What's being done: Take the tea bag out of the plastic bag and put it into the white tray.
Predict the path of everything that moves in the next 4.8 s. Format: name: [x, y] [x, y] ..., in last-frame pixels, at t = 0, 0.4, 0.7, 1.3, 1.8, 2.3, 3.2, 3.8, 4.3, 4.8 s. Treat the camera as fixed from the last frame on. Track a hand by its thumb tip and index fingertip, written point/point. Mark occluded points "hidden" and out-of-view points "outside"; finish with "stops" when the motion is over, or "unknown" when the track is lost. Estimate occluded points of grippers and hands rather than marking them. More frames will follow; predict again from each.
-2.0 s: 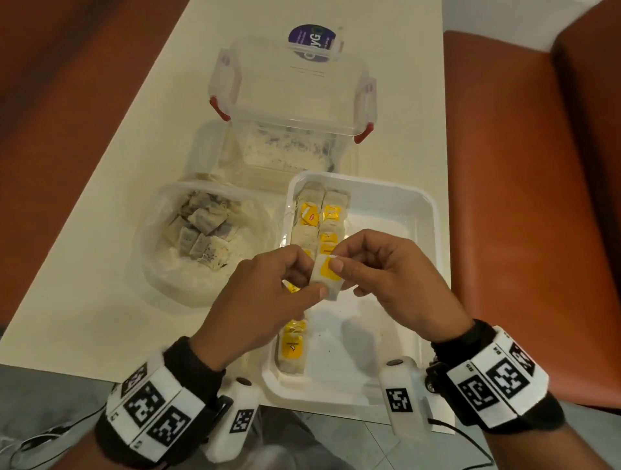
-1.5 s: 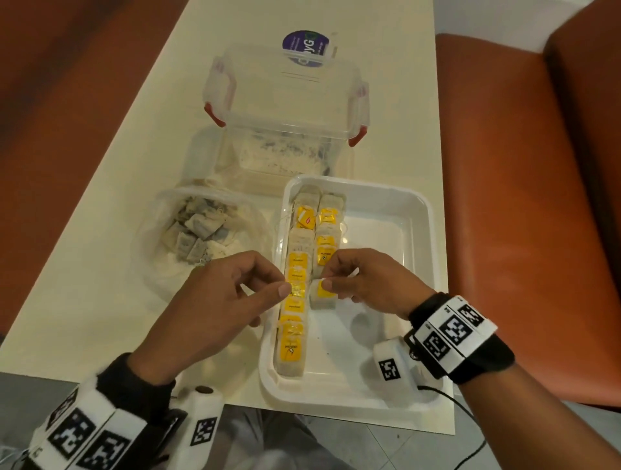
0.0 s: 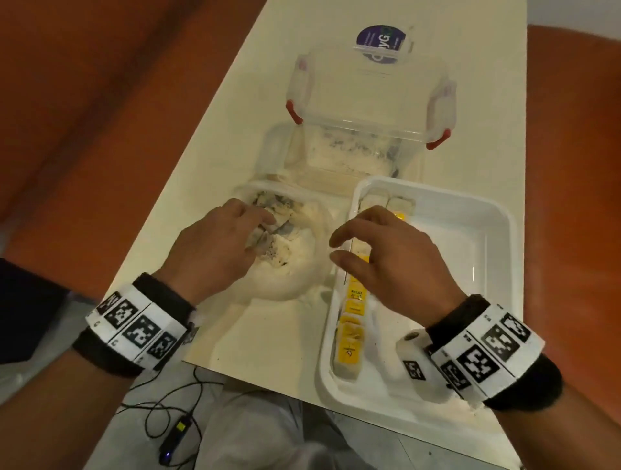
clear plastic bag: [279, 242] [276, 239] [275, 236] [269, 233] stops
plain white tea bag: hidden hidden hidden [281, 250] [284, 233] [282, 211] [324, 222] [385, 313] [382, 297] [383, 293]
tea bag with yellow tag: hidden hidden [261, 231] [275, 226] [255, 225] [267, 241] [281, 229] [254, 248] [291, 260] [311, 262]
left hand: [262, 246]/[270, 221] [277, 247]/[269, 224] [271, 236]/[266, 218] [278, 222]/[290, 219] [258, 192]/[281, 209] [273, 205]/[302, 220] [315, 223]/[311, 219] [277, 256]/[288, 235] [314, 270]/[313, 261] [310, 258]/[332, 247]
right hand: [330, 253]/[327, 243] [299, 259]/[299, 268] [302, 259]/[304, 272] [288, 218]/[286, 191] [293, 215]/[298, 224] [296, 203]/[289, 205] [327, 212]/[327, 209] [384, 310]/[389, 309] [384, 297]/[388, 285] [383, 274]/[393, 265]

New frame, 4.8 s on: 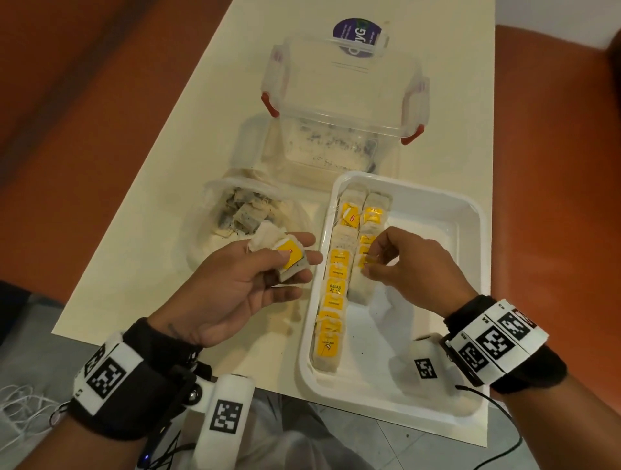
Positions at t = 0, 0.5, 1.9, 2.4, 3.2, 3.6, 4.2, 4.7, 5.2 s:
tea bag with yellow tag: [289, 257] [311, 254] [370, 303] [360, 302] stops
plain white tea bag: [265, 237] [294, 241] [341, 299] [280, 285] [312, 272] [347, 284] [379, 309] [372, 332] [357, 329]
left hand: [289, 253]/[310, 242] [324, 266]/[338, 234] [369, 332]/[366, 305] [312, 302]/[310, 306] [316, 292]/[329, 252] [353, 299]/[359, 240] [380, 326]/[389, 309] [378, 352]/[371, 322] [315, 304]/[312, 289]
right hand: [361, 267]/[371, 258] [322, 253]/[325, 249] [377, 299]/[382, 293] [366, 298]/[369, 294] [368, 280]/[381, 277] [361, 270]/[353, 265] [385, 314]/[383, 280] [379, 326]/[380, 320] [361, 321]/[357, 314]

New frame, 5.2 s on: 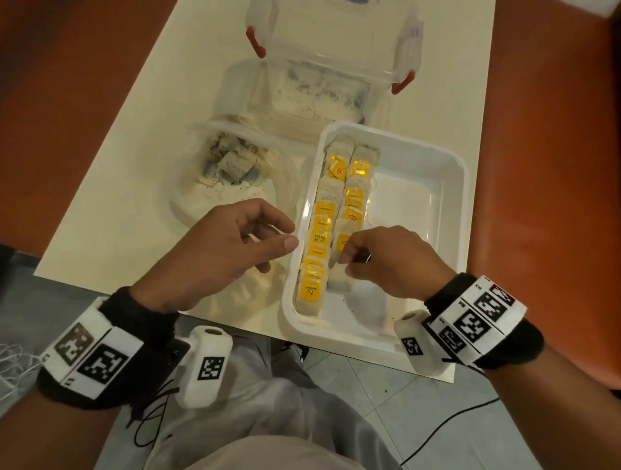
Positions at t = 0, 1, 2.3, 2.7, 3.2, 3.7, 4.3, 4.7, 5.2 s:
clear plastic bag: [236, 176] [236, 176] [241, 198] [233, 194] [245, 210] [224, 198] stops
plain white tea bag: [340, 276] [339, 258] hidden hidden hidden hidden [346, 264] stops
tea bag with yellow tag: hidden hidden hidden hidden [232, 199] [235, 155] [305, 174] [364, 198] [367, 199]
tea bag with yellow tag: hidden hidden hidden hidden [213, 175] [237, 185] [283, 202] [336, 239] [322, 246]
left hand: [297, 240]/[295, 230] [235, 167]/[238, 151] [250, 197]/[235, 184] [257, 189]/[249, 175] [235, 183]/[229, 162] [249, 162]/[259, 140] [295, 159]/[284, 143] [366, 192]/[381, 184] [360, 217]/[365, 214]
right hand: [344, 269]/[340, 263] [345, 246]/[353, 240] [279, 190]/[279, 186] [283, 191]/[276, 190] [284, 204]/[284, 198] [243, 147]/[249, 164] [336, 166]/[327, 152] [392, 184]/[390, 155] [396, 181]/[389, 169]

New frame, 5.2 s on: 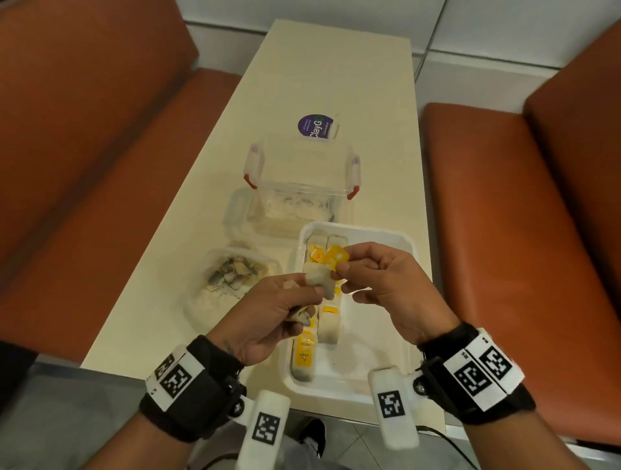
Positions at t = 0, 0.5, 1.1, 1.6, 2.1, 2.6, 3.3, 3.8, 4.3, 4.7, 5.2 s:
tea bag with yellow tag: [321, 278] [321, 290] [331, 294] [330, 298] [334, 318] [326, 345] [327, 337] stops
tea bag with yellow tag: [301, 314] [292, 321] [306, 328] [314, 331] [306, 336] [248, 347] [252, 338] [269, 310] [302, 306] [320, 305] [323, 294]
left hand: [323, 291]/[329, 288] [319, 288]/[319, 290] [331, 292]/[340, 290] [331, 293]/[334, 267] [331, 317]/[317, 271] [265, 308]/[271, 297] [269, 300]/[274, 293] [271, 280]/[282, 273] [292, 272]/[309, 271] [312, 281]/[314, 287] [315, 276]/[331, 285]
right hand: [340, 264]/[335, 258] [338, 277]/[341, 271] [342, 285]/[346, 294] [338, 293]/[347, 299] [337, 309]/[339, 308] [329, 339]/[330, 335] [330, 328]/[336, 322] [293, 300]/[307, 305] [308, 301]/[312, 300] [327, 291]/[330, 294] [333, 287]/[337, 287]

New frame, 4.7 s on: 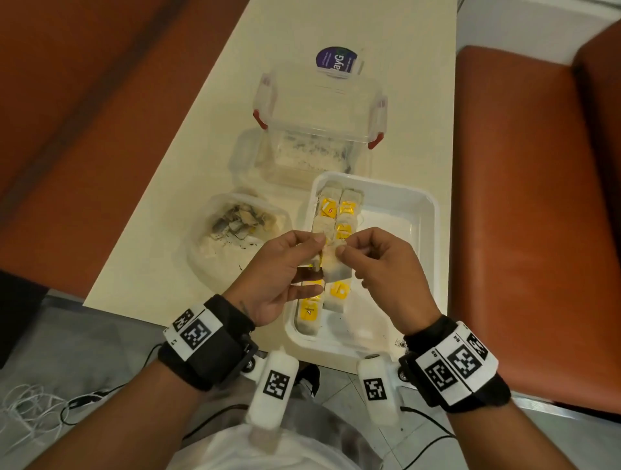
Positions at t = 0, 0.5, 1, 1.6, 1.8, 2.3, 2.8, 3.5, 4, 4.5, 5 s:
tea bag with yellow tag: [334, 262] [339, 250] [344, 253] [340, 279] [332, 328] [333, 307] [332, 304] [338, 307] [338, 307] [338, 307] hidden
tea bag with yellow tag: [312, 264] [308, 272] hidden hidden hidden hidden [279, 276] [319, 253] [339, 255] [340, 282] [330, 331]
left hand: [326, 235]/[327, 241] [331, 230]/[346, 241] [343, 249]/[333, 242] [319, 269]/[311, 263] [292, 254]/[290, 258] [290, 255]/[289, 258] [285, 272]/[295, 252] [317, 255]/[325, 222] [339, 267]/[343, 263] [338, 293]/[342, 286] [292, 290]/[306, 283]
right hand: [341, 247]/[344, 251] [349, 243]/[353, 243] [357, 244]/[345, 256] [347, 277]/[347, 274] [335, 320]/[331, 317] [344, 296]/[343, 294] [342, 290]/[344, 287] [321, 251]/[323, 260] [338, 253]/[343, 249] [343, 280]/[344, 273] [333, 327]/[330, 321]

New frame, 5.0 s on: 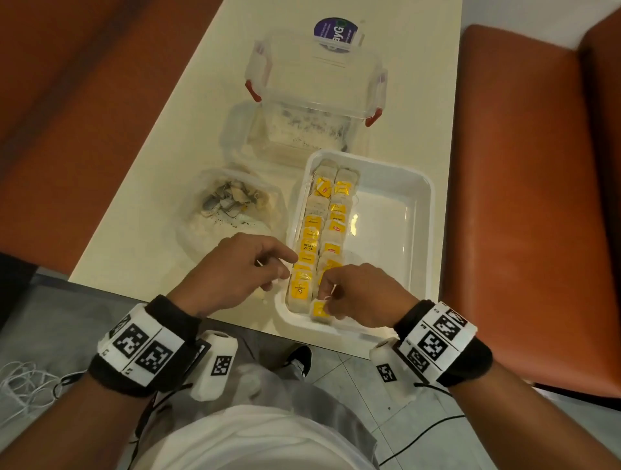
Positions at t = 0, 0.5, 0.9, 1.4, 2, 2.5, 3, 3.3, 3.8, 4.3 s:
clear plastic bag: [231, 213] [231, 213] [231, 213] [231, 213] [240, 196] [243, 203] [243, 207] [250, 198] [243, 190] [243, 190]
tea bag with yellow tag: [320, 310] [322, 295] [321, 294] stops
bunch of white tea bags: hidden hidden hidden hidden hidden [246, 199] [240, 187] [230, 178] [235, 177] [230, 180]
tea bag with yellow tag: hidden hidden hidden hidden hidden hidden hidden [263, 187] [262, 174] [260, 183]
left hand: [283, 269]/[297, 261] [273, 248]/[277, 250] [241, 231]/[243, 234] [241, 205]/[239, 186] [257, 185]/[245, 165] [246, 203]/[243, 178] [241, 197]/[250, 184] [236, 176]/[242, 165] [235, 162]/[257, 155] [237, 168]/[252, 164]
right hand: [323, 307]/[321, 300] [334, 292]/[329, 286] [323, 291]/[334, 288] [278, 215]/[288, 216] [280, 205]/[268, 192] [277, 217]/[275, 201] [273, 219]/[279, 199] [270, 210]/[284, 192] [271, 176]/[269, 144] [260, 174]/[261, 169]

